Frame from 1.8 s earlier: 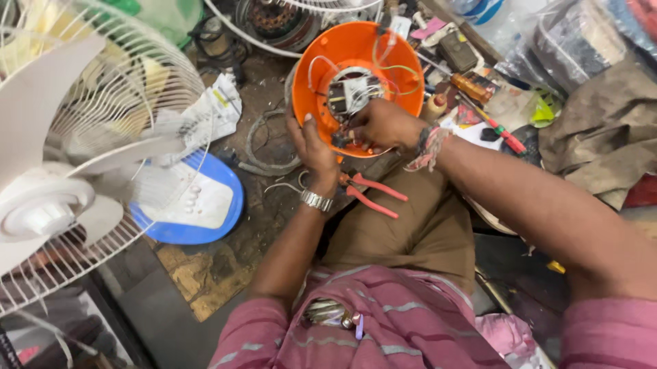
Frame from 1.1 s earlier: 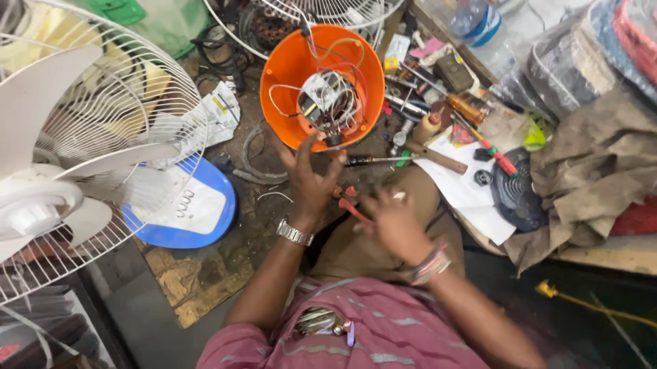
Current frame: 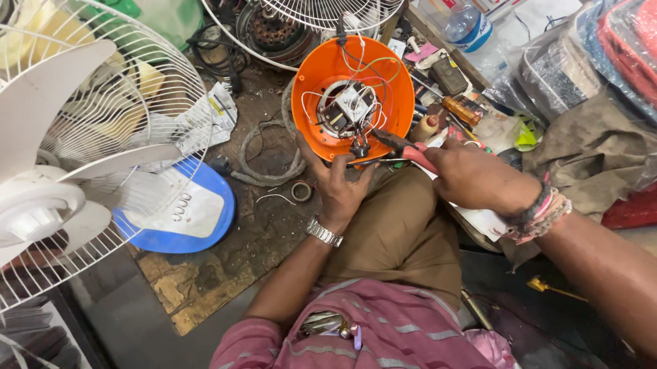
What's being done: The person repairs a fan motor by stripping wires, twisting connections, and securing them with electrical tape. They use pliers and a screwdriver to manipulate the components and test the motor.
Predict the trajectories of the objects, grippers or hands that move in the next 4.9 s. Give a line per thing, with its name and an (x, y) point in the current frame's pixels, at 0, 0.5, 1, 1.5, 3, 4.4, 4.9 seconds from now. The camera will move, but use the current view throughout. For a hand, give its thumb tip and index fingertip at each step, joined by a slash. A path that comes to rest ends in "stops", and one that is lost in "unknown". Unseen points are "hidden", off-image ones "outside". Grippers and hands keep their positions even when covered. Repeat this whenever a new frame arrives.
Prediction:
orange motor housing with wires: (352, 98) (357, 99) (360, 98) (361, 98) (326, 115) (336, 105) (331, 102)
red-handled pliers: (410, 152) (404, 152) (403, 149) (405, 152) (357, 191) stops
left hand: (375, 165)/(352, 152) (379, 164)/(355, 149) (380, 164)/(360, 156) (381, 162)/(359, 151) (330, 181)/(317, 172) (324, 82)/(307, 65) (333, 72)/(329, 73)
right hand: (439, 181)/(420, 149) (430, 182)/(421, 154) (427, 169)/(418, 159) (437, 182)/(422, 167) (388, 162)/(382, 152) (382, 151)/(379, 136) (399, 108)/(406, 95)

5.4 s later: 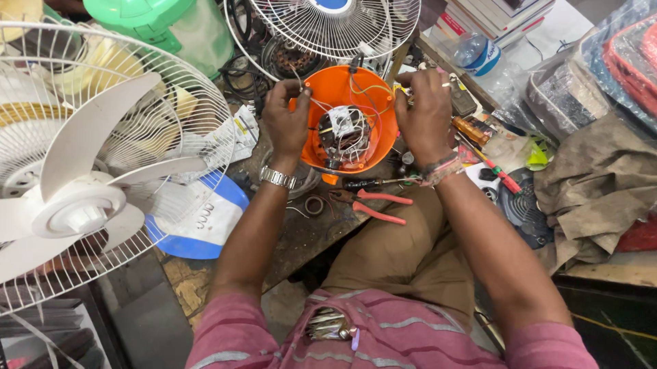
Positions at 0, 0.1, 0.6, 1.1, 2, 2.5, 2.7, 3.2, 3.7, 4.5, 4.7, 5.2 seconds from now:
orange motor housing with wires: (344, 121) (345, 125) (348, 124) (351, 122) (351, 121) (350, 121) (353, 121) stops
left hand: (307, 90)/(302, 87) (309, 93)/(305, 90) (314, 94)/(310, 91) (317, 93)/(314, 90) (317, 93)/(313, 87) (317, 93)/(312, 89) (318, 93)/(314, 90) (320, 93)/(316, 88) stops
right hand: (395, 94)/(399, 83) (380, 105)/(380, 96) (382, 112)/(378, 104) (397, 74)/(400, 58) (400, 107)/(400, 96) (427, 113)/(427, 103) (377, 153)/(369, 146) (360, 163)/(358, 155) (375, 151)/(373, 141) (370, 159)/(364, 154) (368, 165)/(362, 158) (364, 160)/(357, 144)

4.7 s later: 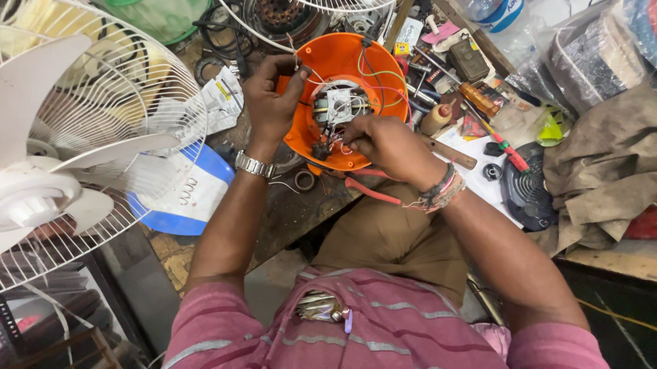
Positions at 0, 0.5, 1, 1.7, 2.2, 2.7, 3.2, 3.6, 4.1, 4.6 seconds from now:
orange motor housing with wires: (344, 100) (343, 97) (344, 92) (338, 94) (337, 89) (334, 88) (329, 89) (338, 91) (374, 100) (386, 115)
left hand: (303, 71)/(297, 62) (303, 64)/(297, 56) (306, 55)/(302, 47) (313, 169)/(319, 137) (283, 164)/(315, 137) (292, 155)/(314, 135) (297, 152)/(297, 137) (308, 158)/(318, 139) (357, 168)/(356, 160) (370, 179)/(371, 174)
right hand: (356, 145)/(350, 137) (351, 140)/(343, 122) (354, 137)/(344, 119) (356, 127)/(348, 123) (354, 119)/(349, 115) (354, 117)/(348, 111) (351, 122)/(342, 116) (372, 134)/(363, 130) (420, 137)/(412, 128) (405, 160)/(416, 158)

